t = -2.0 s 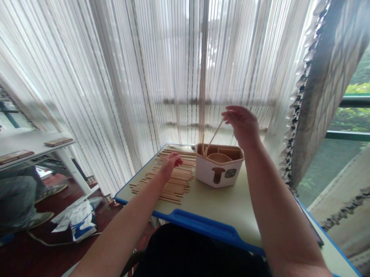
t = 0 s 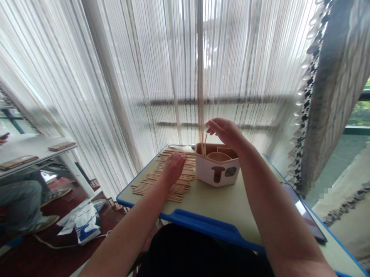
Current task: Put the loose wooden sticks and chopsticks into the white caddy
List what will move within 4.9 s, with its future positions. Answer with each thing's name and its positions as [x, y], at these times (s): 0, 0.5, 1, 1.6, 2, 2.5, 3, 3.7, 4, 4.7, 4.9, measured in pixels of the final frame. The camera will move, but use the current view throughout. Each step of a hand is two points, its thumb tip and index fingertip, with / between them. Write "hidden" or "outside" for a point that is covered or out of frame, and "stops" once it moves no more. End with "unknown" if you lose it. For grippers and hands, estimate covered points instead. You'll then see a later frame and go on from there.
thin wooden stick: [178, 156] [157, 145] [170, 142] [185, 144] [202, 133] [209, 131] [202, 143] [202, 143] [203, 148] hidden hidden
left hand: [185, 161]/[188, 159] [165, 152]/[164, 150] [164, 154]/[164, 152] [171, 154]/[171, 153] [179, 157]/[180, 157] [188, 173]/[185, 174] [187, 174]/[185, 175] [187, 175]/[187, 175] [187, 168]/[188, 170] [192, 169]/[188, 172] [192, 168]/[194, 167]
right hand: [209, 122]/[207, 128] [211, 119]/[207, 126] [210, 125]/[207, 124] [200, 134]/[197, 133] [222, 114]/[216, 119] [234, 108]/[224, 114] [202, 132]/[200, 130] [205, 128]/[202, 128] [212, 124]/[210, 127] [212, 123]/[210, 127] [214, 121]/[210, 127]

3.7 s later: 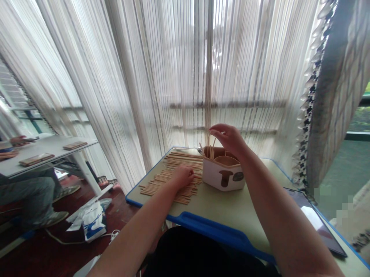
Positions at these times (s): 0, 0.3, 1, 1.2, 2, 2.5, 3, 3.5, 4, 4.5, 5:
thin wooden stick: hidden hidden hidden hidden [180, 157] [173, 148] [191, 139] [195, 141] [224, 130] [217, 141] [211, 146]
left hand: [193, 175]/[193, 175] [193, 169]/[194, 170] [198, 169]/[194, 172] [199, 169]/[200, 168] [185, 159]/[186, 157] [170, 153]/[170, 153] [174, 153]/[176, 152] [179, 153]/[181, 154] [190, 166]/[190, 164] [192, 175]/[194, 175] unknown
right hand: [212, 130]/[209, 130] [219, 127]/[217, 130] [219, 126]/[216, 130] [221, 124]/[216, 130] [226, 121]/[223, 125] [225, 122]/[222, 126] [207, 132]/[208, 127] [210, 131]/[208, 132] [254, 112]/[246, 111] [224, 125]/[222, 127] [213, 136]/[212, 135]

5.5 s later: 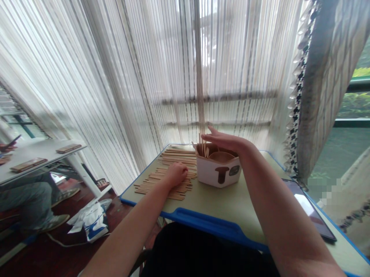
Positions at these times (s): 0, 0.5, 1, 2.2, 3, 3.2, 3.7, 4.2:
small bunch of wooden sticks: [203, 150] [199, 145] [196, 143] stops
right hand: [204, 140]/[205, 127] [197, 160]/[197, 130] [193, 146]/[194, 133] [187, 152]/[195, 152] [199, 160]/[198, 140] stops

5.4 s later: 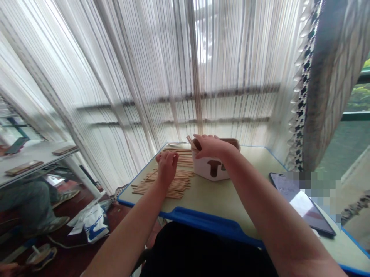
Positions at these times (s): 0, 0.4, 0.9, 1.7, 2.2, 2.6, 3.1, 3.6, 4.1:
thin wooden stick: [168, 155] [154, 155] [157, 154] [162, 142] [172, 142] [183, 138] [221, 114] [206, 137] [195, 144]
left hand: [176, 156]/[176, 156] [159, 155]/[159, 154] [162, 157]/[161, 156] [146, 154]/[148, 156] [158, 151]/[158, 153] [172, 152]/[173, 155] [183, 160]/[183, 163] stops
right hand: [196, 158]/[194, 136] [196, 158]/[194, 139] [195, 157]/[195, 142] [190, 154]/[194, 137] [185, 131]/[184, 132] [194, 118]/[192, 123] [251, 84]/[241, 92] [207, 118]/[207, 126] [193, 134]/[196, 141]

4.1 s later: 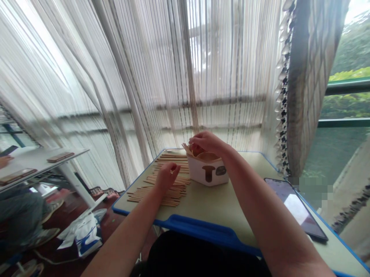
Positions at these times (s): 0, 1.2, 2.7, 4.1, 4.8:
thin wooden stick: hidden hidden [172, 161] [158, 158] [172, 156]
left hand: [179, 166]/[177, 170] [179, 178]/[180, 178] [172, 167]/[178, 156] [150, 165]/[146, 164] [163, 162]/[166, 159]
right hand: [189, 141]/[191, 148] [185, 144]/[181, 141] [186, 142]/[182, 138] [188, 142]/[185, 139] [184, 146]/[178, 144]

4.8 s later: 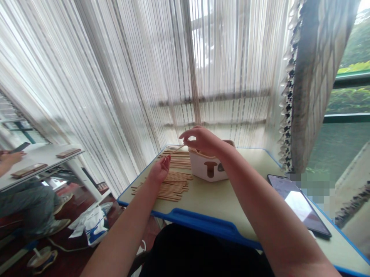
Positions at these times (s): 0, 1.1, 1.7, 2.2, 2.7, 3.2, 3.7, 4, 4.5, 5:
thin wooden stick: [174, 152] [187, 137] [208, 127] [197, 143] [194, 135] [190, 144] hidden hidden hidden hidden
left hand: [165, 158]/[168, 155] [181, 162]/[184, 160] [179, 159]/[178, 161] [183, 166]/[183, 168] [183, 167]/[184, 169] [183, 167]/[184, 168] [183, 168]/[184, 169] [184, 169]/[184, 171] [185, 171]/[185, 171] [190, 168]/[188, 169]
right hand: [185, 142]/[180, 140] [194, 121]/[191, 115] [218, 106]/[214, 98] [196, 126]/[194, 128] [198, 120]/[195, 122] [189, 136]/[186, 138] [199, 132]/[190, 130] [203, 139]/[197, 132] [201, 161]/[205, 149] [213, 155]/[225, 145]

